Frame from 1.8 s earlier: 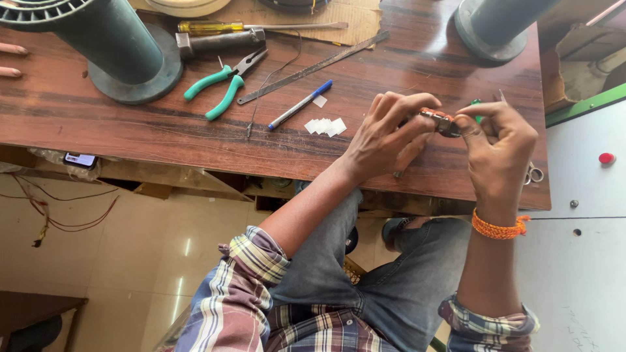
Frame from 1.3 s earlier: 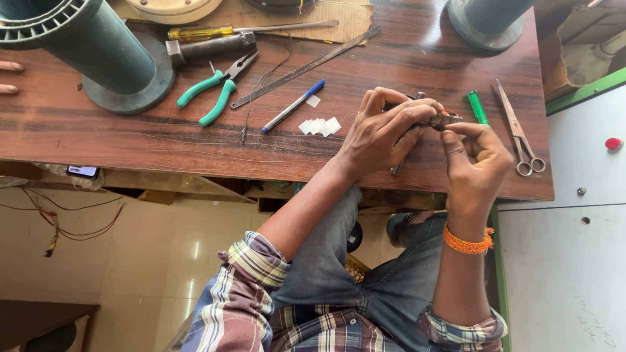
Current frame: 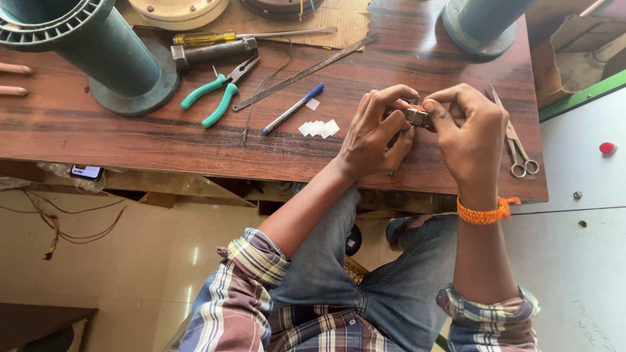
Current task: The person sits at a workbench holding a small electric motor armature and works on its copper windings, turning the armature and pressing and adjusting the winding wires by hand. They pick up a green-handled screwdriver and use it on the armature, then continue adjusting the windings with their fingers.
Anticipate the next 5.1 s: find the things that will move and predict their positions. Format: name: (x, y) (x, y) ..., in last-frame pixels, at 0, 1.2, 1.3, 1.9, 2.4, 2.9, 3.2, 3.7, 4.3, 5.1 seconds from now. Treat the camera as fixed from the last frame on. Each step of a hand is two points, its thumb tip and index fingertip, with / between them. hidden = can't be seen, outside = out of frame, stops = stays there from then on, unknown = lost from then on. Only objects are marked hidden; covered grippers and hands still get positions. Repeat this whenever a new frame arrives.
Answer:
left hand: (411, 128)/(401, 130) (410, 131)/(406, 129) (411, 131)/(405, 130) (406, 134)/(405, 131) (403, 134)/(412, 125) (397, 136)/(406, 130) (404, 125)/(404, 132) (413, 146)/(426, 138) (407, 130)/(398, 132) (411, 133)/(403, 133)
right hand: (430, 99)/(432, 100) (438, 130)/(445, 134) (434, 133)/(438, 136) (447, 96)/(454, 99) (463, 124)/(467, 122) (438, 143)/(442, 144) (439, 143)/(442, 138) (417, 152)/(422, 154) (439, 122)/(443, 121) (452, 114)/(458, 111)

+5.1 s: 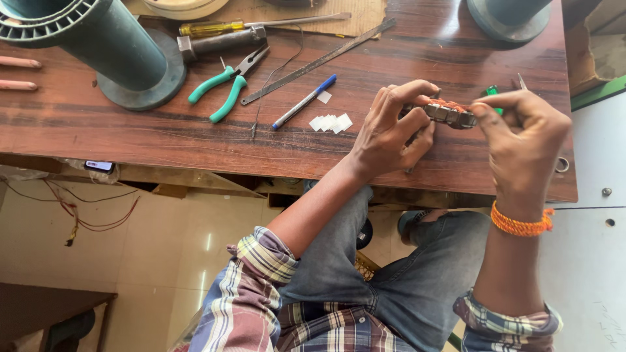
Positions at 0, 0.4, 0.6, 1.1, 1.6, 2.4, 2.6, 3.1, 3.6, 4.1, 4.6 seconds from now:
left hand: (429, 127)/(421, 127) (439, 131)/(447, 106) (426, 125)/(442, 106) (423, 116)/(429, 118) (430, 124)/(437, 116) (428, 123)/(417, 125) (429, 122)/(417, 124) (426, 123)/(424, 119) (446, 132)/(444, 113) (433, 138)/(449, 131) (430, 125)/(418, 125)
right hand: (475, 106)/(482, 103) (469, 124)/(477, 133) (451, 135)/(455, 136) (445, 139)/(449, 137) (433, 143)/(434, 142) (457, 118)/(464, 116) (453, 98)/(453, 92) (457, 79)/(457, 77) (492, 121)/(498, 122) (442, 142)/(444, 138) (462, 137)/(468, 137)

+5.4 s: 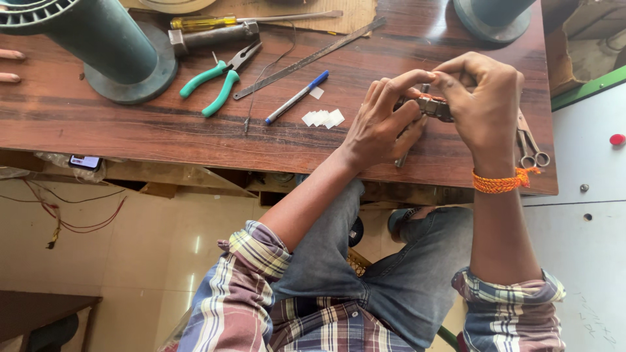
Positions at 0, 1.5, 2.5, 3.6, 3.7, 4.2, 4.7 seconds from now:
copper-wound motor armature: (426, 105) (425, 104) (428, 105) (422, 106) (419, 109) (408, 111) (407, 109)
left hand: (423, 122)/(411, 118) (422, 124)/(412, 122) (421, 121)/(421, 114) (417, 122)/(431, 100) (412, 125)/(429, 104) (390, 133)/(414, 136) (388, 144)/(408, 132)
right hand: (443, 78)/(440, 75) (435, 147)/(438, 143) (458, 76)/(458, 76) (418, 139)/(422, 140) (413, 143)/(417, 142) (395, 156)/(400, 147) (405, 154)/(405, 144)

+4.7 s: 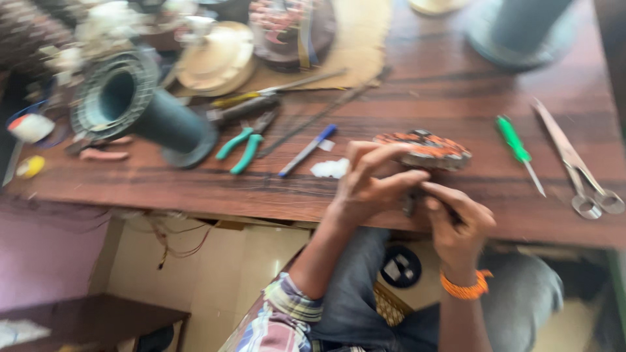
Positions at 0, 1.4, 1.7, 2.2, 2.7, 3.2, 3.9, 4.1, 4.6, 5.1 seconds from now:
copper-wound motor armature: (423, 151) (431, 146) (432, 146) (435, 144) (443, 149) (439, 147) (436, 145) (433, 144) (428, 144) (443, 145)
left hand: (409, 186)/(423, 175) (428, 163)/(422, 158) (435, 167)/(425, 169) (436, 161)/(428, 160) (449, 172)/(467, 154) (447, 169)/(459, 144) (434, 179)/(446, 168) (435, 172)/(428, 168) (427, 165)/(417, 160) (465, 165)/(437, 119)
right hand: (431, 195)/(430, 185) (445, 172)/(448, 169) (469, 178)/(471, 176) (455, 123)/(459, 120) (515, 160)/(527, 162) (470, 172)/(474, 172) (458, 186)/(459, 178) (463, 184)/(467, 176) (450, 116)/(456, 115) (460, 129)/(459, 122)

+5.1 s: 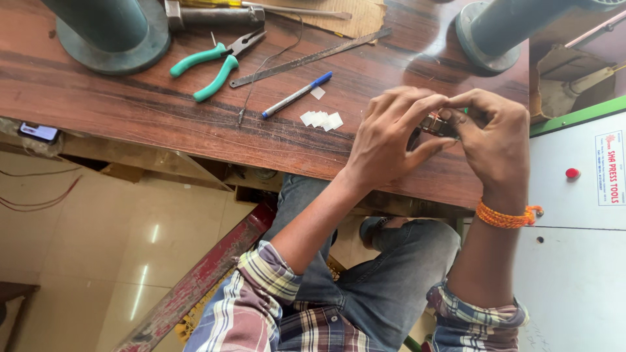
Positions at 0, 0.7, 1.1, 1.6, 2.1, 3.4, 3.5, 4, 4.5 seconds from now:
green-handled screwdriver: (476, 139) (476, 139) (476, 139) (476, 139) (476, 139) (498, 155) (501, 159) (478, 172) (512, 160)
left hand: (448, 141)/(443, 93) (433, 142)/(447, 106) (429, 141)/(447, 115) (418, 133)/(436, 105) (409, 137)/(443, 112) (429, 144)/(449, 119) (430, 144)/(450, 119) (431, 143)/(449, 119) (421, 139)/(441, 115)
right hand: (445, 109)/(444, 102) (463, 112)/(468, 108) (454, 145)/(460, 147) (427, 154)/(430, 150) (456, 165)/(453, 156) (481, 146)/(490, 147) (487, 145)/(492, 153) (466, 161)/(478, 167) (488, 153)/(493, 162)

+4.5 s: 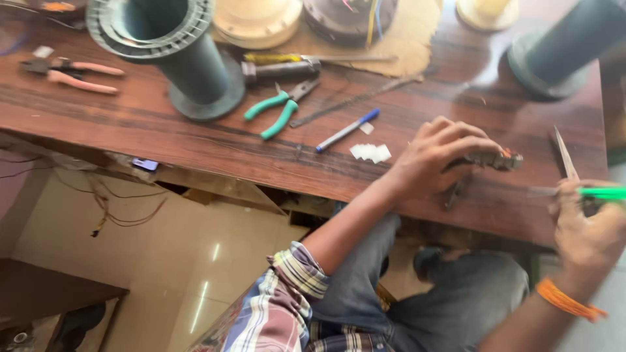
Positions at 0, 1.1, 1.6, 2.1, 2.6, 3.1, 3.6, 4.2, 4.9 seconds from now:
copper-wound motor armature: (479, 156) (472, 151) (471, 147) (471, 145) (471, 146) (482, 158) (480, 155) (478, 149) (479, 155)
green-handled screwdriver: (582, 193) (523, 175) stops
left hand: (475, 170)/(494, 146) (437, 147)/(438, 136) (441, 170)/(471, 160) (467, 172)/(467, 162) (467, 163)/(464, 165) (485, 174)/(508, 125) (478, 171)/(496, 128) (471, 169)/(460, 168) (474, 172)/(477, 159)
right hand: (557, 183)/(565, 194) (558, 192)/(557, 199) (447, 176)/(463, 174) (484, 194)/(484, 196) (493, 131)/(499, 132) (524, 166)/(531, 163) (482, 179)/(489, 180) (529, 186)/(536, 185) (521, 134)/(522, 134)

